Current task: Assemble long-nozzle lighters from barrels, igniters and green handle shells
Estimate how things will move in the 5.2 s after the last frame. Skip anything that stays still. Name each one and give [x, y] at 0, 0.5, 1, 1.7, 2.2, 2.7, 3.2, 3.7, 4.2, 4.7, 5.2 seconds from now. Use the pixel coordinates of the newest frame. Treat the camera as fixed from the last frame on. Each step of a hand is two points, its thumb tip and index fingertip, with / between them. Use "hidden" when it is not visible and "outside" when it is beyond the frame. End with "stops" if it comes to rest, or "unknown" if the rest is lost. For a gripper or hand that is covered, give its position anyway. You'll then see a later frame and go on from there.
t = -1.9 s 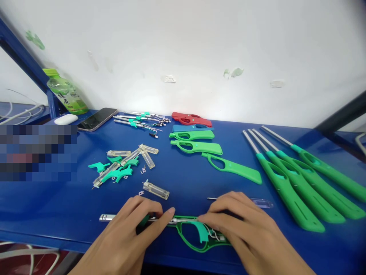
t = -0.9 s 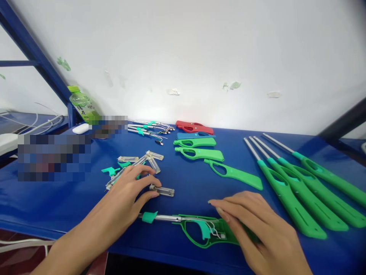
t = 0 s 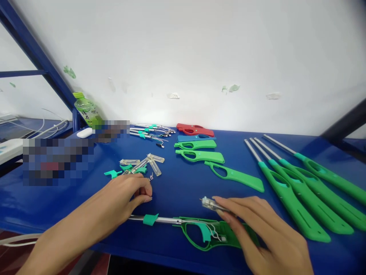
green lighter body with metal barrel: [194, 231] [194, 231] [194, 231] [194, 231] [194, 231] [194, 231] [207, 236] stops
clear plastic fuel tank: [214, 205] [221, 207] [222, 210] [222, 212] [214, 215] [225, 210] [247, 207] [244, 208] [240, 215] [241, 215] [238, 217]
small metal valve lever: hidden [188, 189] [196, 194] [209, 201] [203, 206] [211, 202] [230, 204] [226, 204] [222, 212] stops
left hand: [148, 194]/[146, 199] [180, 190]/[185, 198] [190, 200]/[208, 199] [193, 203]/[204, 206] [175, 209]/[190, 229] [196, 203]/[202, 209] [212, 217]/[218, 226] [208, 210]/[213, 223] [207, 211]/[219, 217] stops
right hand: [227, 212]/[216, 202] [225, 212]/[217, 204] [227, 216]/[217, 203] [227, 218]/[216, 203] [224, 232]/[207, 206] [233, 219]/[219, 201] [243, 207]/[234, 197] [239, 208]/[232, 201] [236, 211]/[229, 209] [238, 213]/[229, 211] [231, 214]/[222, 207]

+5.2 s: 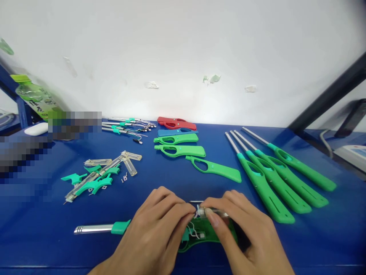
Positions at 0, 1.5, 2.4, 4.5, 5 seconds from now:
clear plastic fuel tank: [216, 213] [216, 213] [220, 220] [218, 228] [219, 228]
small metal valve lever: [197, 212] [199, 213] [202, 217] [203, 228] [203, 227]
left hand: [185, 211]/[197, 217] [184, 210]/[197, 216] [177, 224]/[189, 210] unknown
right hand: [208, 211]/[200, 205] [213, 214]/[204, 209] [217, 223]/[209, 209] [223, 227]/[212, 231] [220, 223]/[210, 223]

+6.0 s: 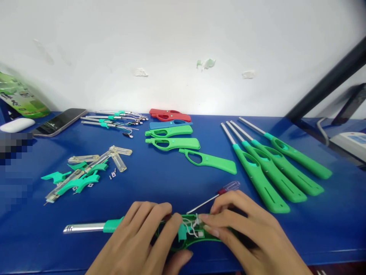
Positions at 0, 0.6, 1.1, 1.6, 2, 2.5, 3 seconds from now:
green lighter body with metal barrel: [182, 230] [179, 228] [180, 228] [178, 228] [169, 231] [163, 233] [168, 231]
green handle shell cover: [209, 160] [209, 160] [209, 160] [209, 160] [207, 163] [209, 185] [189, 230]
left hand: [179, 237]/[180, 220] [171, 232]/[192, 224] [169, 230]/[190, 227] [180, 235]/[192, 221] [149, 231]/[164, 204] [120, 214]/[137, 193] [142, 227]/[159, 211]
right hand: [211, 219]/[201, 227] [211, 220]/[197, 222] [209, 221]/[199, 221] [229, 201]/[220, 198] [223, 167]/[206, 157] [246, 205]/[208, 180] [232, 252]/[198, 225]

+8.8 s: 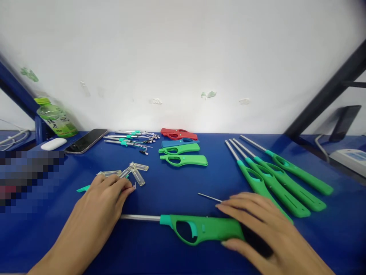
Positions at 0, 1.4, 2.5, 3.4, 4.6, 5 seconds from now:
green lighter body with metal barrel: [183, 228] [175, 215] [175, 215] [169, 215] stops
green handle shell cover: [207, 228] [197, 216] [197, 216] [208, 219] stops
screwdriver with red and clear handle: [220, 201] [232, 211] [250, 205] [290, 187] [279, 189] [286, 192]
left hand: [132, 187]/[131, 194] [154, 169]/[148, 168] [158, 167]/[156, 176] [223, 209]/[227, 221] [221, 211]/[227, 218] [221, 211]/[227, 216]
right hand: [224, 233]/[218, 205] [245, 228]/[231, 212] [260, 216]/[254, 204] [306, 174]/[292, 154] [291, 175]/[281, 156] [298, 178]/[289, 157]

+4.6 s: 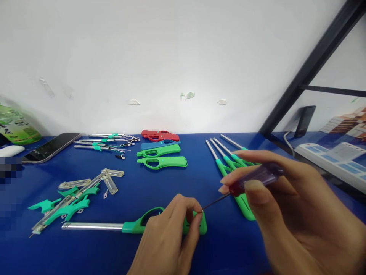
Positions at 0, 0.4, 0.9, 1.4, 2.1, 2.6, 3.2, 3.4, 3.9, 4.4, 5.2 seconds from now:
green lighter body with metal barrel: [146, 222] [145, 222] [145, 222] [146, 222] [143, 222] [146, 228] [145, 228] [146, 228] [144, 229] [144, 230] [142, 231]
green handle shell cover: [185, 224] [186, 224] [188, 225] [196, 223] [181, 221] [185, 223] [184, 224] stops
screwdriver with red and clear handle: [237, 189] [243, 191] [232, 195] [221, 197] [215, 199] [211, 199] [209, 206] [209, 210] [210, 201] [209, 207] [211, 205]
left hand: [194, 214]/[200, 221] [194, 214]/[200, 219] [193, 215]/[200, 220] [196, 216]/[202, 221] [195, 233]/[200, 219] [196, 234]/[201, 218] [193, 232]/[203, 216] [192, 232]/[202, 217] [192, 230]/[202, 215] [187, 230]/[201, 211] [192, 232]/[201, 213]
right hand: [242, 175]/[236, 155] [248, 176]/[242, 156] [234, 185]/[230, 153] [225, 195]/[212, 181] [215, 197]/[203, 186] [210, 198]/[201, 186] [207, 203]/[193, 195] [210, 205]/[191, 196] [206, 199]/[201, 197] [208, 202]/[196, 186] [211, 205]/[194, 189]

